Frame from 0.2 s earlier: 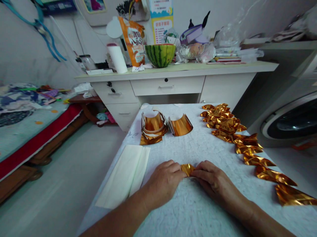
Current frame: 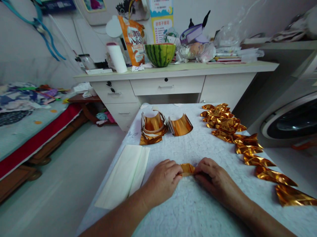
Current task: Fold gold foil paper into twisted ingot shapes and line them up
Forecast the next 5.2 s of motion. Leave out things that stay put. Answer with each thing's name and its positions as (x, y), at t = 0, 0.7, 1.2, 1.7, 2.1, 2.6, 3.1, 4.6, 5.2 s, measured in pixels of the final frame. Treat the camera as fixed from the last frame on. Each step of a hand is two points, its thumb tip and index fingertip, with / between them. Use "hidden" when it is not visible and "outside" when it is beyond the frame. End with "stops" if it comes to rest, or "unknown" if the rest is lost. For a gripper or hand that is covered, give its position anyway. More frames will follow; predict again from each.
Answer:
left hand: (180, 176)/(182, 178) (179, 171)/(176, 175) (178, 170)/(175, 173) (177, 168)/(175, 173) (178, 169)/(175, 172) (177, 168)/(175, 171) (177, 169)/(177, 170) (179, 171)/(182, 167) (175, 172)/(183, 165)
right hand: (198, 174)/(196, 177) (196, 169)/(196, 174) (194, 167)/(199, 173) (195, 166)/(199, 171) (193, 165)/(198, 171) (194, 165)/(198, 171) (192, 166)/(189, 172) (195, 166)/(191, 162) (201, 164)/(195, 159)

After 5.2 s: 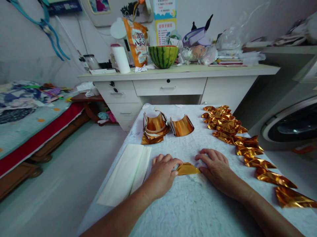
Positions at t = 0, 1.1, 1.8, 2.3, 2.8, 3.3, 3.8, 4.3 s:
right hand: (202, 164)/(196, 160) (186, 172)/(187, 173) (193, 169)/(189, 165) (203, 169)/(195, 161) (197, 174)/(193, 168) (195, 171)/(192, 171) stops

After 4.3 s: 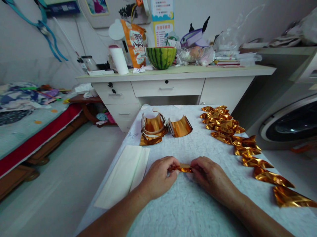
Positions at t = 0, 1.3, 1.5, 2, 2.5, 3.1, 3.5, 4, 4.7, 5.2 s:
folded gold foil ingot: (184, 169) (182, 169) (185, 169) (186, 173) (191, 173) (190, 177) (190, 178) (191, 181) (192, 181) (191, 177)
left hand: (176, 172)/(180, 170) (174, 168)/(180, 170) (175, 167)/(180, 167) (176, 160)/(176, 169) (181, 172)/(180, 169) (183, 177)/(181, 174) (184, 181)/(182, 177) stops
right hand: (195, 170)/(192, 171) (191, 171)/(188, 173) (193, 170)/(191, 168) (198, 176)/(198, 177) (203, 174)/(202, 174) (203, 178)/(200, 180) (202, 178)/(201, 179) (202, 180)/(203, 181) (201, 180)/(204, 183) (203, 179)/(201, 179)

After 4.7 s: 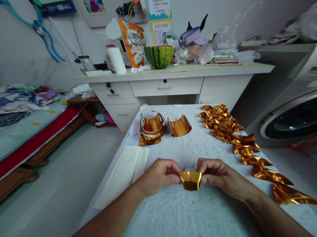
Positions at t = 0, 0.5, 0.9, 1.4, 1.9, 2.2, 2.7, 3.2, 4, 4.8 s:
folded gold foil ingot: (191, 180) (190, 177) (192, 181) (192, 181) (191, 179) (190, 166) (189, 167) (187, 168) stops
left hand: (185, 182)/(182, 179) (184, 181)/(181, 178) (188, 184)/(181, 183) (188, 181)/(181, 181) (185, 178)/(181, 178) (179, 173)/(184, 177) (186, 177)/(182, 164) (181, 170)/(182, 171) (180, 167)/(182, 171) (182, 170)/(184, 174)
right hand: (200, 179)/(203, 182) (202, 178)/(200, 178) (201, 178)/(203, 181) (201, 178)/(204, 180) (200, 175)/(202, 179) (201, 165)/(195, 156) (195, 163)/(198, 167) (193, 168)/(194, 172) stops

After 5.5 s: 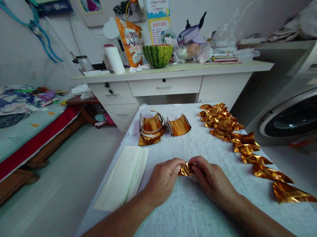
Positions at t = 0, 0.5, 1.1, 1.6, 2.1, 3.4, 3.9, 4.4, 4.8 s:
folded gold foil ingot: (186, 169) (186, 167) (186, 167) (191, 160) (204, 146) (242, 130) (246, 130) (241, 137) (244, 137)
left hand: (181, 167)/(189, 165) (178, 164)/(185, 161) (177, 162)/(181, 157) (175, 159)/(178, 154) (174, 160)/(177, 153) (176, 161)/(179, 154) (178, 163)/(180, 156) stops
right hand: (194, 167)/(190, 169) (195, 167)/(190, 164) (196, 164)/(195, 165) (201, 158)/(201, 159) (213, 147)/(213, 145) (252, 137)/(253, 132) (257, 136)/(260, 132) (253, 135)/(256, 131) (219, 145)/(219, 139)

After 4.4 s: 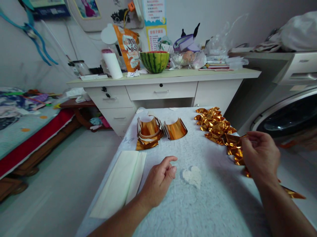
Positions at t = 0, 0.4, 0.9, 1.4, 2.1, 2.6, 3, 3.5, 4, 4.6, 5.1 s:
curled gold foil sheet: (176, 130) (176, 130) (176, 130) (176, 130) (179, 124) (193, 131) (194, 124) (208, 124) (205, 124) (197, 137) (193, 143)
curled gold foil sheet: hidden hidden hidden hidden (177, 133) (191, 151) (185, 142) (183, 127) (192, 132) (176, 131) (179, 128)
left hand: (175, 167)/(178, 161) (175, 167)/(178, 161) (175, 166)/(177, 162) (175, 167)/(178, 161) (175, 168)/(178, 163) (178, 170)/(179, 165) (177, 170)/(179, 164) (178, 171)/(180, 166) (177, 175)/(180, 168) (178, 185)/(182, 157) (180, 150)/(181, 143)
right hand: (244, 138)/(247, 134) (214, 148)/(214, 143) (196, 162)/(192, 159) (185, 130)/(187, 124) (190, 122)/(189, 126) (204, 134)/(202, 136) (202, 127)/(203, 130) (199, 127)/(200, 127) (197, 127)/(195, 127) (205, 141)/(204, 142) (206, 144)/(204, 143)

